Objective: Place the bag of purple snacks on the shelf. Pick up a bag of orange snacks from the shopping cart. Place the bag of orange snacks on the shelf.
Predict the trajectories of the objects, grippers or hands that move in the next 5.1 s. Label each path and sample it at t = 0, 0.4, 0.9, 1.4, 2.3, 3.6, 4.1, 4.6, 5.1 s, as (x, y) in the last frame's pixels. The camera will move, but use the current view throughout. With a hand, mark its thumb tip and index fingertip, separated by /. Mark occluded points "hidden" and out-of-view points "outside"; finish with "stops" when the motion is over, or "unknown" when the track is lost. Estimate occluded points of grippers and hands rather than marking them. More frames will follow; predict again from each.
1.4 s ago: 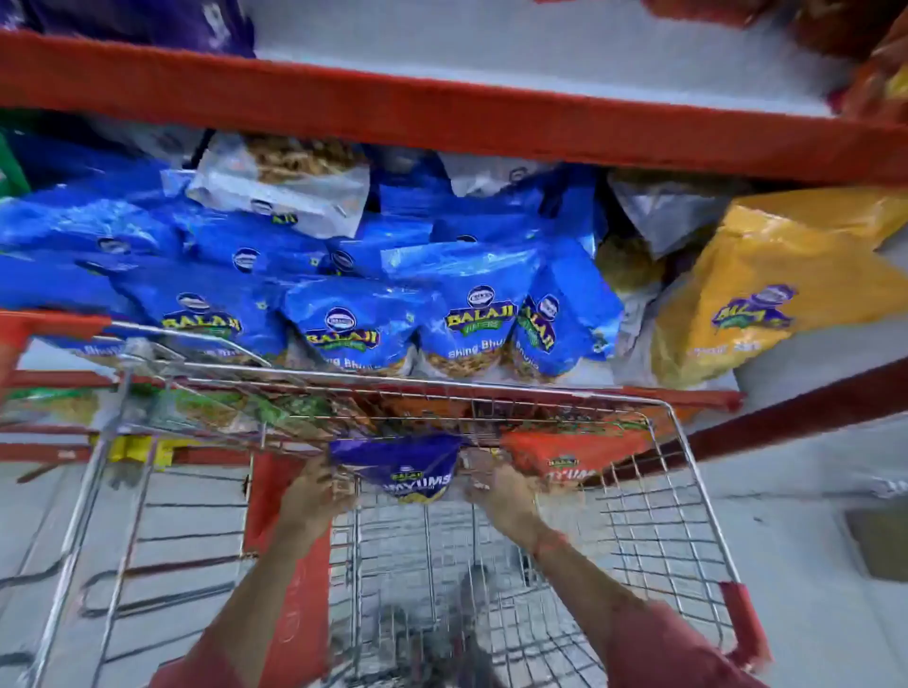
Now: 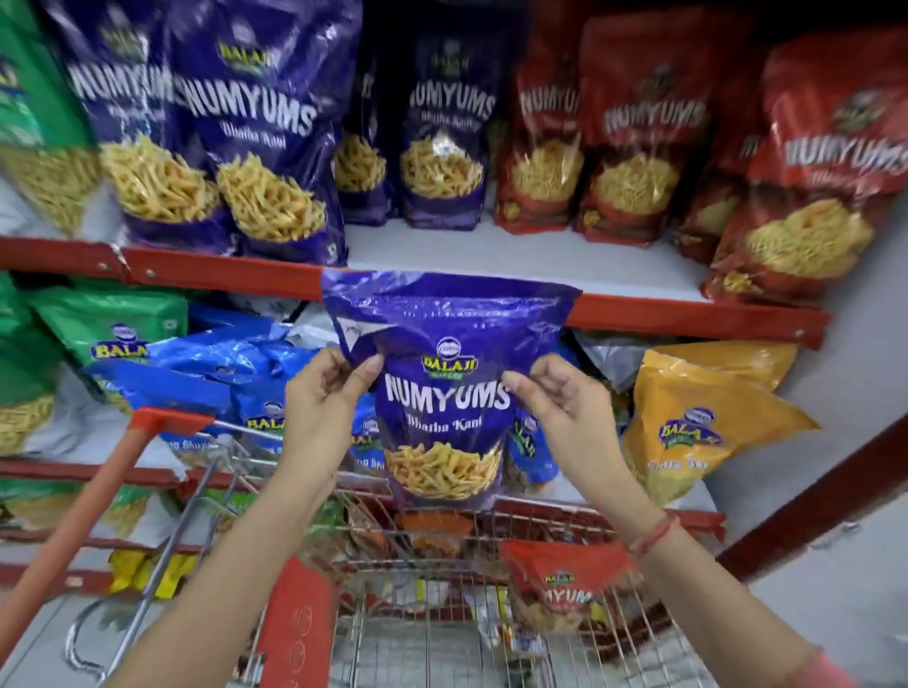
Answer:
purple Numyums snack bag: (447, 390) (495, 181) (492, 144) (474, 147) (464, 164) (453, 156) stops
orange Numyums snack bag: (562, 583) hidden hidden hidden hidden (565, 580) (557, 574) (577, 445) (681, 150)
left hand: (376, 358)/(377, 358) (416, 104)/(422, 114) (441, 71)/(441, 82) (424, 92)/(420, 104) (382, 178)/(406, 206) (513, 595)/(495, 557) (509, 567)/(511, 558) (512, 418)/(514, 409) (589, 117)/(584, 117)
right hand: (504, 379)/(534, 400) (574, 138)/(585, 146) (548, 86)/(562, 109) (527, 115)/(521, 128) (530, 191)/(506, 214) (613, 597)/(610, 588) (610, 583)/(605, 580) (648, 450)/(645, 454) (780, 146)/(777, 152)

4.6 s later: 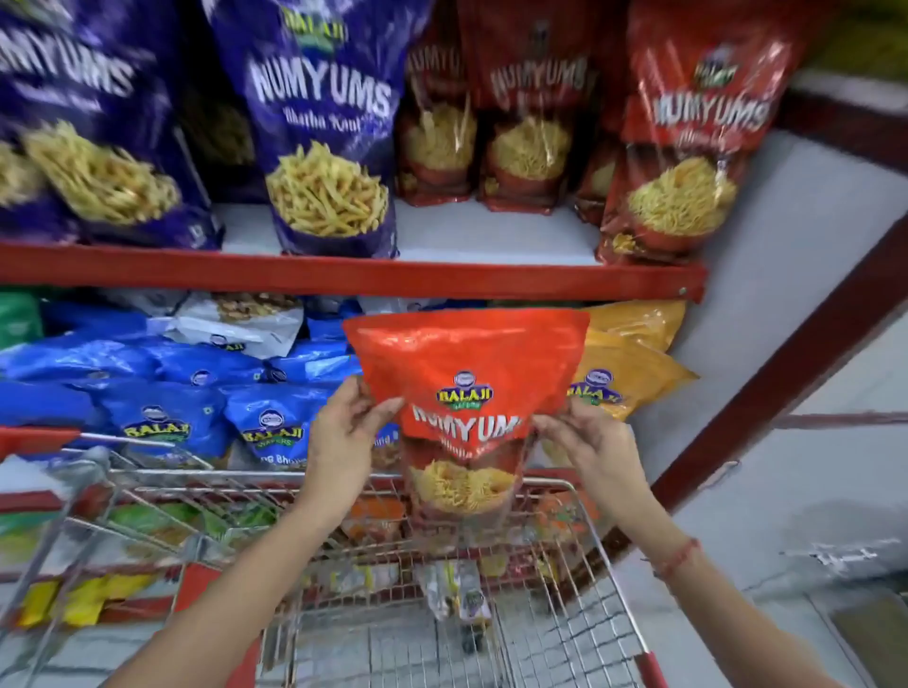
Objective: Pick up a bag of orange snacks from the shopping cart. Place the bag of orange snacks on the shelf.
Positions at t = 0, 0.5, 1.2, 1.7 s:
orange Numyums snack bag: (464, 418) (525, 108) (515, 112) (512, 119)
left hand: (400, 398)/(401, 388) (432, 70)/(426, 70) (457, 75)/(453, 79) (423, 99)/(435, 158)
right hand: (535, 416)/(535, 420) (620, 99)/(615, 105) (570, 104)/(571, 114) (582, 138)/(551, 171)

